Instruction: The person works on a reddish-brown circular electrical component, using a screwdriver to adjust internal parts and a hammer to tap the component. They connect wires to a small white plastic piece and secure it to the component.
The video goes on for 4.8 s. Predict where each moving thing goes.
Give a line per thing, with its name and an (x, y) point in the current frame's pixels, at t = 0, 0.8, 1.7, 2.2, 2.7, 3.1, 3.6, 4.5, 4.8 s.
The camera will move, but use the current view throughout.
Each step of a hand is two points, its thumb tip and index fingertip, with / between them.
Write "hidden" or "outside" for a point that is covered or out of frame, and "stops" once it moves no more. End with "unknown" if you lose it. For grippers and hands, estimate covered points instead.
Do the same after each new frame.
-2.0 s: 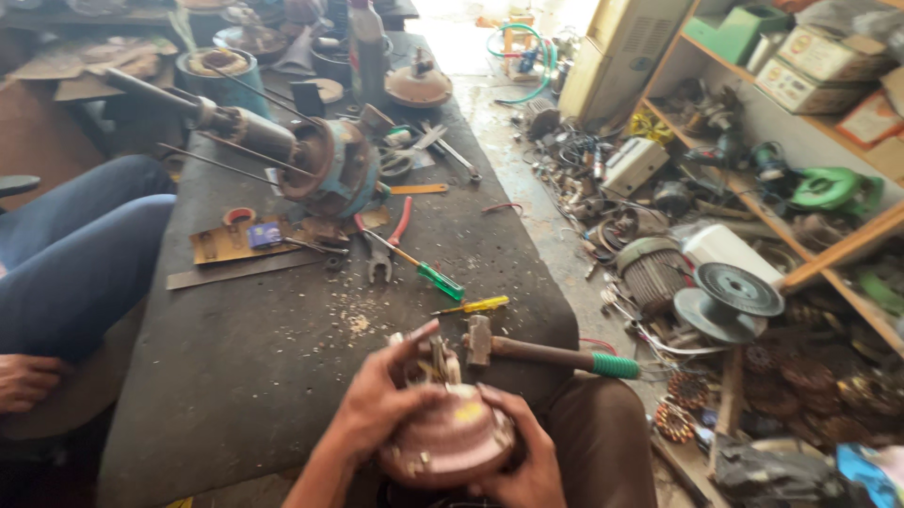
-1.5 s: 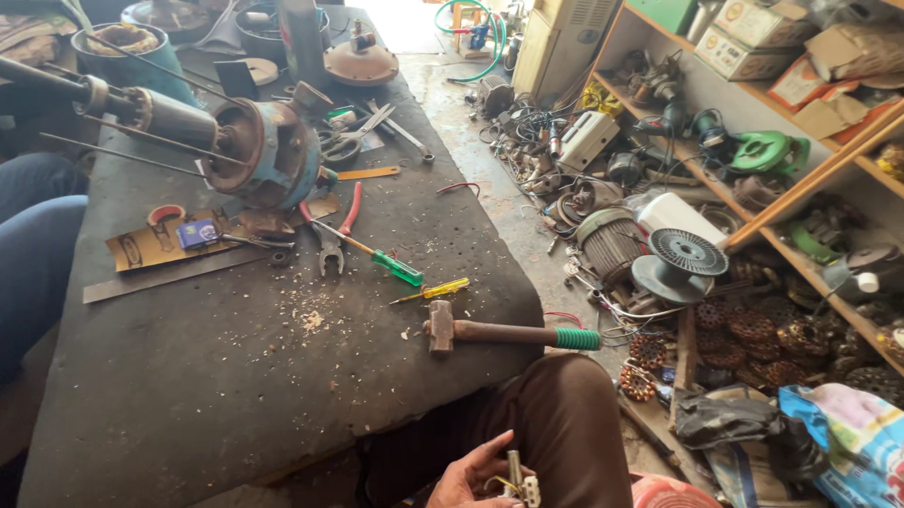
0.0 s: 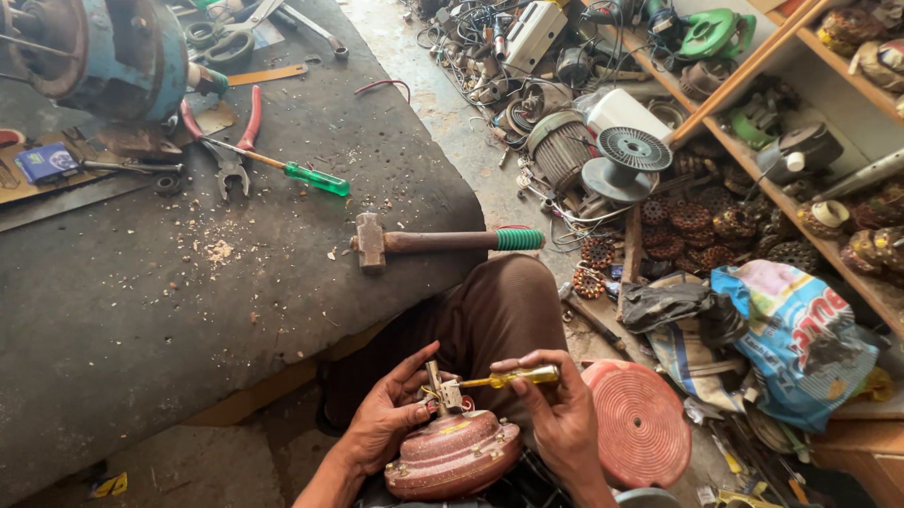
small yellow screwdriver: (514, 377) (512, 374) (510, 362) (515, 364) (506, 359) (499, 352) stops
right hand: (517, 382)/(522, 366) (496, 383)/(511, 350) (498, 373)/(506, 335) (503, 379)/(516, 341) (494, 371)/(502, 331) (486, 365)/(485, 321) (483, 371)/(477, 329) (480, 367)/(487, 323) (484, 364)/(489, 316)

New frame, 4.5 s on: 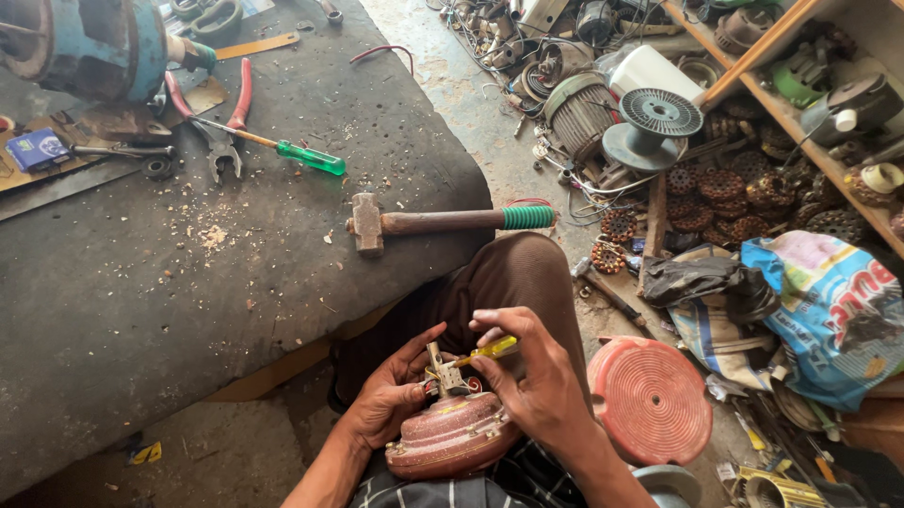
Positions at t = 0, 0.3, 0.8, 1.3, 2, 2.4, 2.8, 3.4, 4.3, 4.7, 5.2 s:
reddish-brown round fan motor: (451, 433) (451, 433) (451, 440) (451, 459) (451, 456) (454, 456) (454, 455) stops
small yellow screwdriver: (489, 350) (489, 348) (481, 369) (476, 406) (462, 394) (452, 372) (458, 368) (461, 370) (477, 368) (507, 375) (477, 385)
left hand: (428, 391)/(443, 326) (428, 389)/(442, 326) (430, 396)/(441, 330) (440, 420)/(440, 342) (451, 415)/(428, 340) (453, 417)/(426, 341) (452, 416)/(426, 341) (453, 415)/(427, 341) (451, 409)/(431, 339) (449, 401)/(434, 336) (452, 403)/(434, 332)
right hand: (475, 364)/(482, 317) (480, 359)/(484, 310) (462, 381)/(452, 358) (462, 414)/(465, 402) (462, 402)/(453, 387) (450, 389)/(457, 375) (450, 386)/(447, 379) (455, 387)/(452, 376) (460, 391)/(449, 378) (482, 388)/(477, 372) (457, 393)/(457, 381)

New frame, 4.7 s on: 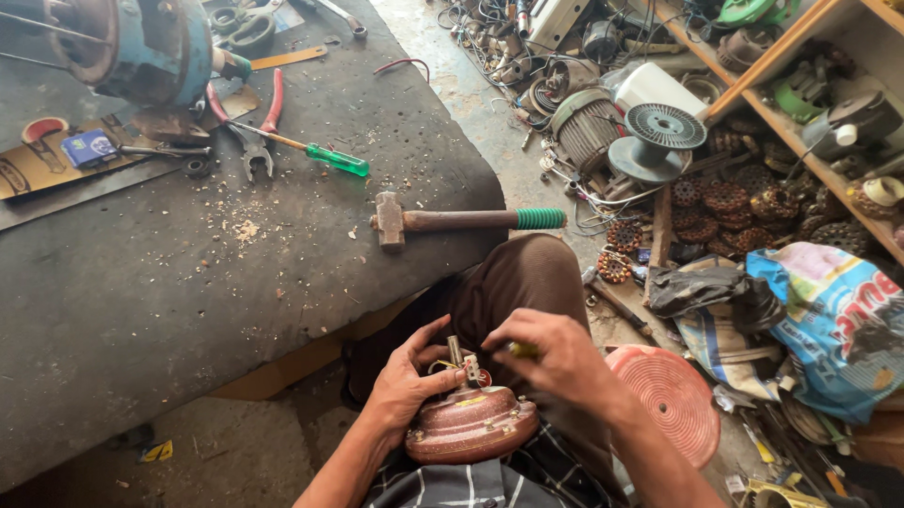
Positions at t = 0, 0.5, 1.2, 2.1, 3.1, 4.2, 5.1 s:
small yellow screwdriver: (518, 349) (490, 359) (517, 359) (512, 348) (502, 337) (510, 350) (507, 344)
right hand: (495, 360)/(491, 346) (472, 366)/(472, 355) (527, 353)/(533, 342) (508, 354)/(515, 338) (487, 348)/(497, 302) (494, 358)/(513, 319) (491, 355)/(505, 309)

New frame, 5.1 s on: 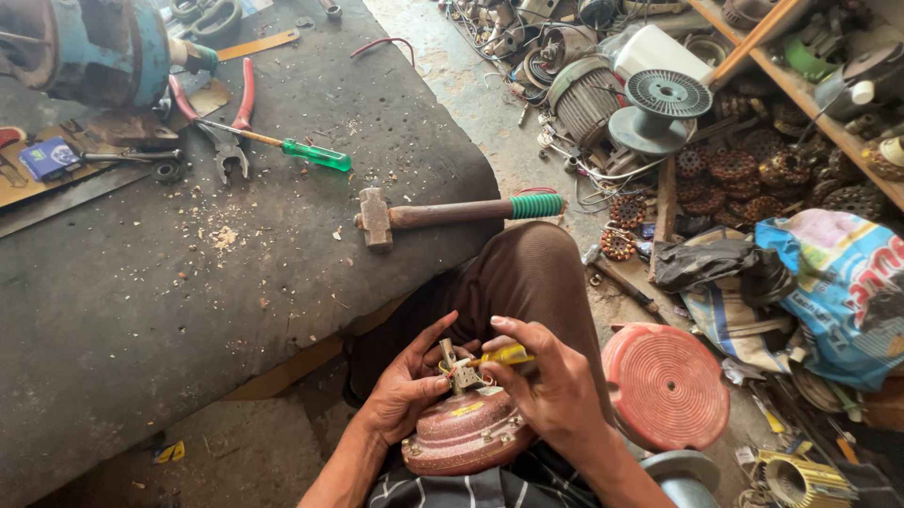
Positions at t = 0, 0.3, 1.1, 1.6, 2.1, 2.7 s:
small yellow screwdriver: (501, 356) (503, 354) (500, 353) (507, 344) (538, 306) hidden
left hand: (445, 384)/(453, 316) (446, 383)/(454, 315) (446, 383)/(454, 316) (444, 383)/(453, 316) (436, 359)/(446, 314) (446, 371)/(441, 310)
right hand: (485, 367)/(498, 319) (487, 371)/(495, 321) (492, 367)/(492, 327) (488, 357)/(503, 320) (519, 316)/(516, 279) (476, 376)/(473, 360)

